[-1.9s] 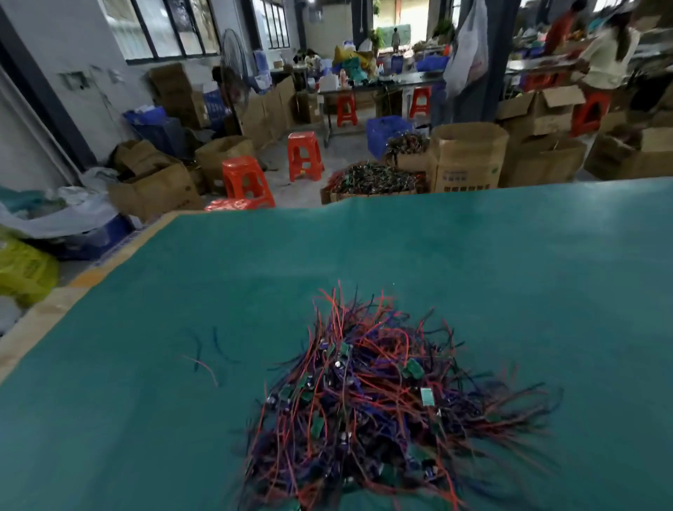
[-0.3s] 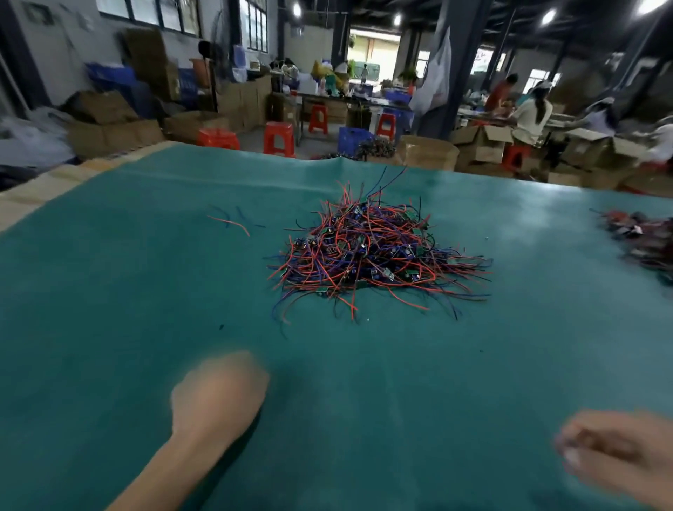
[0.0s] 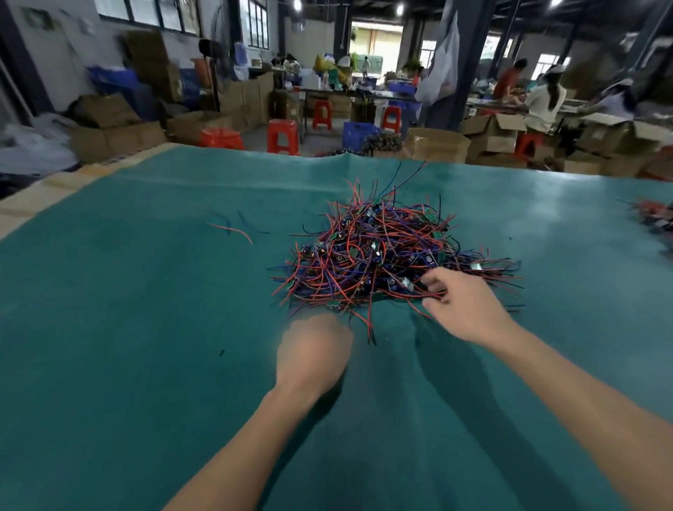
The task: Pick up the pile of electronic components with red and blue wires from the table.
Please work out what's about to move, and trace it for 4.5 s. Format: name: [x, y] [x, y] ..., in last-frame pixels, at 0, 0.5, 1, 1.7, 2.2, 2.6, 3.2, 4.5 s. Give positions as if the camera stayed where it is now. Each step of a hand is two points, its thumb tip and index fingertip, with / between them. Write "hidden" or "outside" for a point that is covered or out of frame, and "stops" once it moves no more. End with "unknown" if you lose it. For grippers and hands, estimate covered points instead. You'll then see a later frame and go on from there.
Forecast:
small circuit board with red and blue wires: hidden [459, 259] [575, 300] [431, 327] [421, 334] [425, 339] [434, 352] [484, 313]
left hand: [339, 326]/[324, 347] [361, 325]/[343, 290] [382, 308]/[340, 282] [374, 322]/[385, 337] [420, 350]/[424, 338] [411, 346]/[417, 359] [418, 351]/[419, 365] [410, 377]/[413, 393]
right hand: [423, 301]/[419, 286] [469, 275]/[468, 268] [547, 294]/[548, 289] [425, 317]/[420, 314] [412, 316]/[417, 318] [420, 313]/[423, 312] [465, 300]/[463, 308] [474, 300]/[470, 299]

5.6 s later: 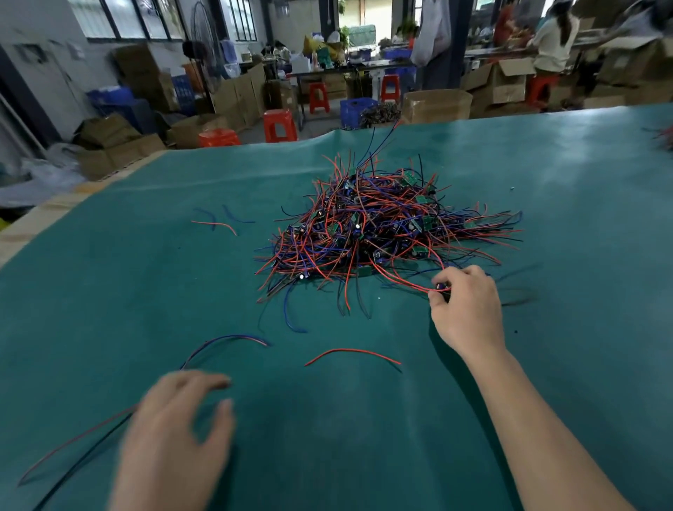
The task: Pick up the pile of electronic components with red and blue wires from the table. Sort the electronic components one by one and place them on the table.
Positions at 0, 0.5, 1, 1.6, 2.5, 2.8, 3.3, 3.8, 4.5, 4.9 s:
small circuit board with red and blue wires: [442, 288] [454, 276] [401, 272] [357, 291] [377, 298] [389, 304] [375, 285] [521, 195] [197, 355] [197, 355]
short loose red wire: [353, 351] [401, 336] [380, 347] stops
short loose blue wire: hidden hidden hidden hidden hidden hidden hidden [389, 305] [373, 308] [378, 307]
left hand: [221, 402]/[225, 382] [380, 336]/[379, 338] [364, 291]/[384, 300] [368, 304]/[368, 294] [382, 312]/[384, 325] [387, 315]/[392, 331] [375, 303]/[384, 311] [390, 330]/[399, 336] [355, 304]/[364, 303] [355, 308]/[366, 309]
right hand: [435, 291]/[436, 281] [436, 279]/[446, 274] [395, 277]/[419, 254] [367, 303]/[372, 295] [376, 289]/[378, 292] [434, 258]/[436, 260] [367, 288]/[375, 304] [503, 187]/[497, 207] [403, 264]/[399, 252] [387, 262]/[395, 252]

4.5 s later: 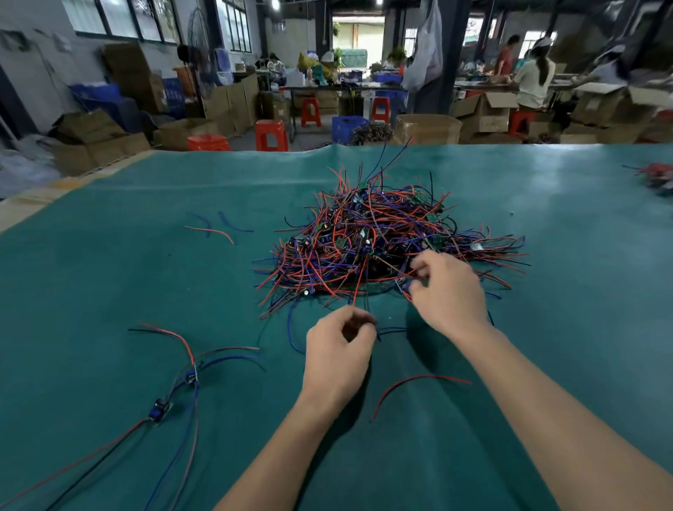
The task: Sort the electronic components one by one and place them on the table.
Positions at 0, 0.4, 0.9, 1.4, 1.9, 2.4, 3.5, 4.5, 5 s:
small circuit board with red and blue wires: [406, 281] [397, 283] [439, 263] [382, 307] [384, 314] [403, 323] [543, 227] [176, 397] [176, 397]
short loose blue wire: [389, 330] [394, 330] [394, 343] [416, 388] [416, 388] [416, 388] [416, 388] [404, 376] [405, 376]
left hand: [367, 325]/[379, 325] [368, 329]/[380, 330] [370, 332]/[383, 328] [379, 310]/[388, 313] [381, 311]/[394, 323] [401, 335]/[406, 348] [402, 343]/[414, 351] [361, 316]/[370, 319] [362, 319]/[371, 322]
right hand: [414, 283]/[410, 271] [396, 281]/[403, 271] [436, 252]/[442, 263] [375, 321]/[377, 310] [384, 295]/[378, 299] [439, 272]/[441, 284] [553, 218]/[550, 219] [374, 256]/[377, 242] [368, 259]/[379, 249]

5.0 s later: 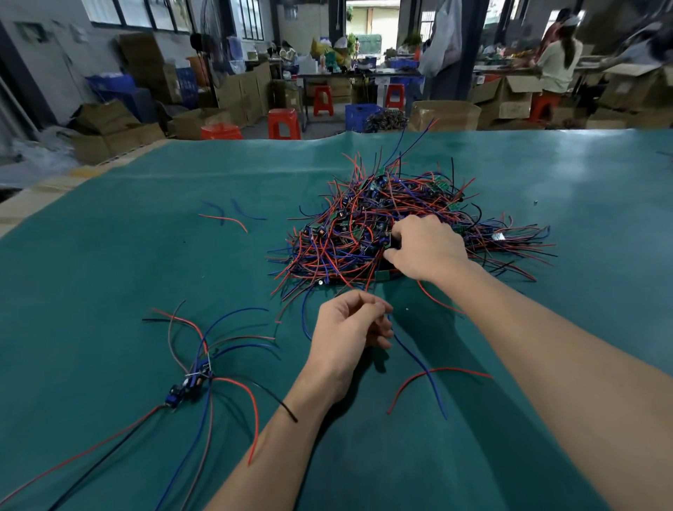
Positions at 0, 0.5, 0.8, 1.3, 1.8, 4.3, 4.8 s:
small circuit board with red and blue wires: [394, 241] [414, 246] [434, 242] [581, 245] [420, 294] [232, 383] [232, 383]
short loose blue wire: [425, 369] [426, 371] [425, 371] [509, 404] stops
left hand: [379, 310]/[389, 313] [380, 313]/[390, 314] [379, 314]/[388, 312] [389, 319]/[396, 313] [408, 294]/[423, 316] [394, 339]/[414, 358] [388, 320]/[400, 326]
right hand: [385, 249]/[396, 238] [415, 249]/[418, 242] [428, 250]/[430, 229] [576, 251]/[600, 241] [420, 308]/[417, 287] [327, 275]/[331, 284] [383, 283]/[390, 275]

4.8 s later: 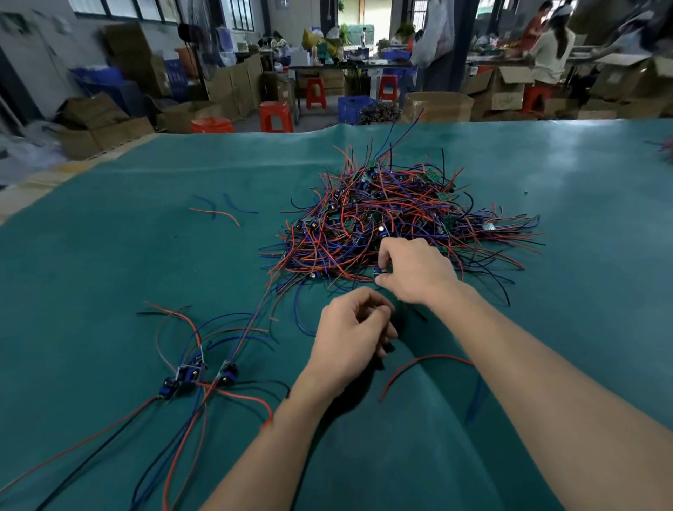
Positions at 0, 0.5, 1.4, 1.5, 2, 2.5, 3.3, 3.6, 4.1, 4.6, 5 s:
small circuit board with red and blue wires: [381, 273] [458, 209] [405, 315] [404, 313] [413, 314] [397, 294] [338, 250] [250, 353] stops
small circuit board with red and blue wires: hidden hidden hidden hidden hidden hidden hidden [361, 241] [443, 205] [400, 307] [408, 309]
left hand: [380, 310]/[391, 315] [379, 304]/[379, 284] [399, 313]/[405, 319] [398, 310]/[402, 318] [402, 315]/[400, 322] [390, 298]/[392, 304] [406, 323]/[405, 341] [400, 316]/[407, 339] [394, 309]/[400, 318] [391, 302]/[402, 323] [397, 307]/[404, 329]
right hand: [375, 274]/[382, 265] [452, 220]/[455, 196] [402, 305]/[419, 282] [403, 308]/[408, 281] [477, 264]/[477, 267] [412, 282]/[414, 289] [326, 234]/[327, 252] [354, 247]/[350, 233] [442, 201]/[447, 191] [397, 295]/[407, 286] [410, 293]/[411, 292]

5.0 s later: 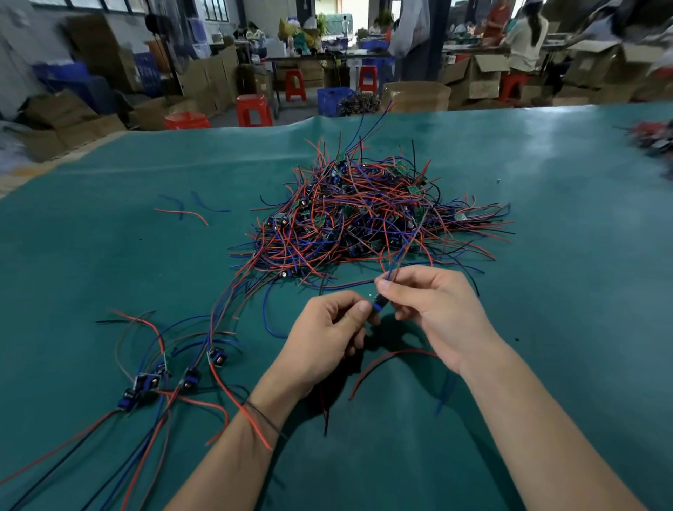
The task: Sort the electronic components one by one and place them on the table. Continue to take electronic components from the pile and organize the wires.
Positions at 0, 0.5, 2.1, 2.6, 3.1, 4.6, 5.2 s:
small circuit board with red and blue wires: [379, 303] [389, 310] [175, 380] stops
small circuit board with red and blue wires: hidden hidden [314, 247] [384, 250] [398, 264] [354, 289] [351, 293]
left hand: [366, 301]/[374, 323] [373, 307]/[380, 331] [360, 325]/[370, 327] [366, 322]/[376, 328] [364, 319]/[374, 325] [352, 283]/[364, 291] [350, 295]/[363, 298]
right hand: [378, 287]/[379, 286] [465, 240]/[469, 244] [308, 256]/[300, 238] [375, 251]/[382, 252] [393, 263]/[390, 258] [351, 306]/[347, 268] [355, 286]/[346, 279]

